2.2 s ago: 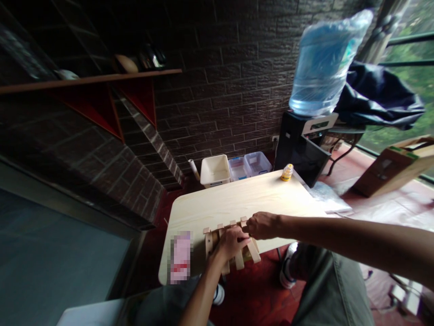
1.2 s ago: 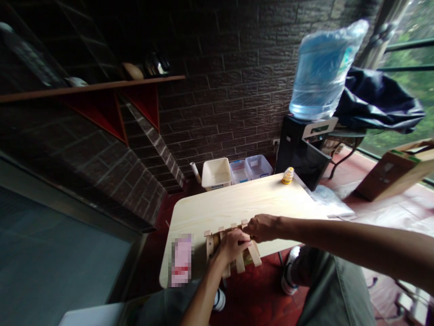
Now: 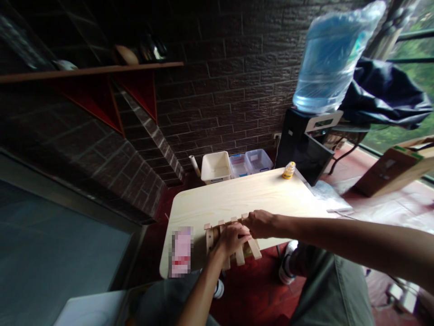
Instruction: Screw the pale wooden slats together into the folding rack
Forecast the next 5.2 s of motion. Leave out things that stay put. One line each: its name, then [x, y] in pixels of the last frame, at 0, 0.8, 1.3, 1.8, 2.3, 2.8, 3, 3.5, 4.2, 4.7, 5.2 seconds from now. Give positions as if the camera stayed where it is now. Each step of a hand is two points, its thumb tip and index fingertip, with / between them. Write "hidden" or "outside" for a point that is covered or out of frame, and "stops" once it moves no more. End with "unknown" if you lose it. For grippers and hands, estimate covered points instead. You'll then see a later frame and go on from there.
left hand: [249, 237]/[248, 242] [250, 237]/[248, 241] [250, 236]/[251, 239] [250, 236]/[249, 241] [250, 237]/[248, 242] [249, 236]/[248, 242] [249, 237]/[248, 241] [250, 237]/[248, 242] [250, 235]/[252, 233] [248, 235]/[247, 240] [250, 236]/[250, 236]

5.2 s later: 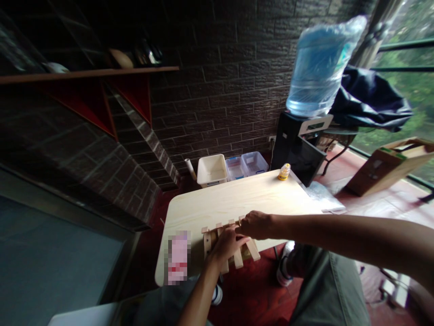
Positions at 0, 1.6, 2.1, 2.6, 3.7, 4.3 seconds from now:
left hand: [248, 237]/[248, 237] [243, 239]/[244, 242] [242, 241]/[241, 245] [242, 241]/[243, 244] [245, 235]/[246, 239] [243, 241]/[244, 242]

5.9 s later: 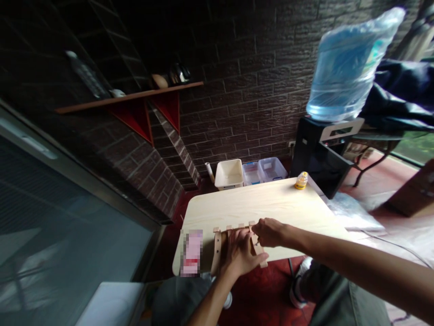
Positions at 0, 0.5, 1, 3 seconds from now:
right hand: [261, 240]/[258, 235] [262, 239]/[258, 236] [260, 239]/[257, 236] [256, 243]/[250, 242]

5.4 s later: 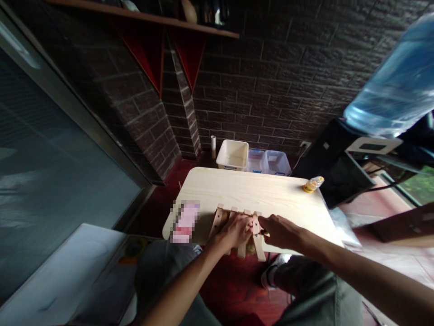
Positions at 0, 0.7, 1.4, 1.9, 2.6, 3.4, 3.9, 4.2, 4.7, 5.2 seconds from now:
small screwdriver: [262, 233] [260, 235] hidden hidden hidden [254, 238] stops
left hand: [251, 233]/[255, 225] [267, 268]/[255, 245] [248, 274]/[241, 253] [249, 253]/[246, 244] [249, 252]/[248, 243] [252, 252]/[250, 243] stops
right hand: [269, 235]/[262, 230] [268, 235]/[260, 232] [259, 236]/[254, 239] [256, 237]/[252, 239] [250, 239]/[250, 236] [258, 239]/[253, 240] [256, 238]/[252, 238] stops

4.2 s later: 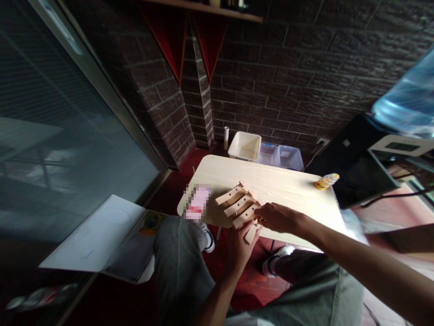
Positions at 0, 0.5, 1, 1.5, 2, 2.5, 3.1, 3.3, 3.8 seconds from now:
pale wooden slatted rack: [241, 211] [241, 211] [241, 211] [244, 206] [248, 202] stops
small screwdriver: [260, 219] [259, 220] [259, 220] [255, 215] [252, 211] hidden hidden hidden hidden
left hand: [259, 231]/[256, 223] [258, 232]/[256, 223] [258, 234]/[256, 223] [249, 234]/[249, 221] [246, 225]/[246, 217] stops
right hand: [263, 219]/[260, 221] [263, 221]/[259, 218] [262, 222]/[260, 219] [257, 217]/[256, 217] [254, 212]/[254, 212] [249, 216]/[253, 212] [252, 216]/[255, 216] [250, 217]/[255, 214] [254, 219]/[255, 217]

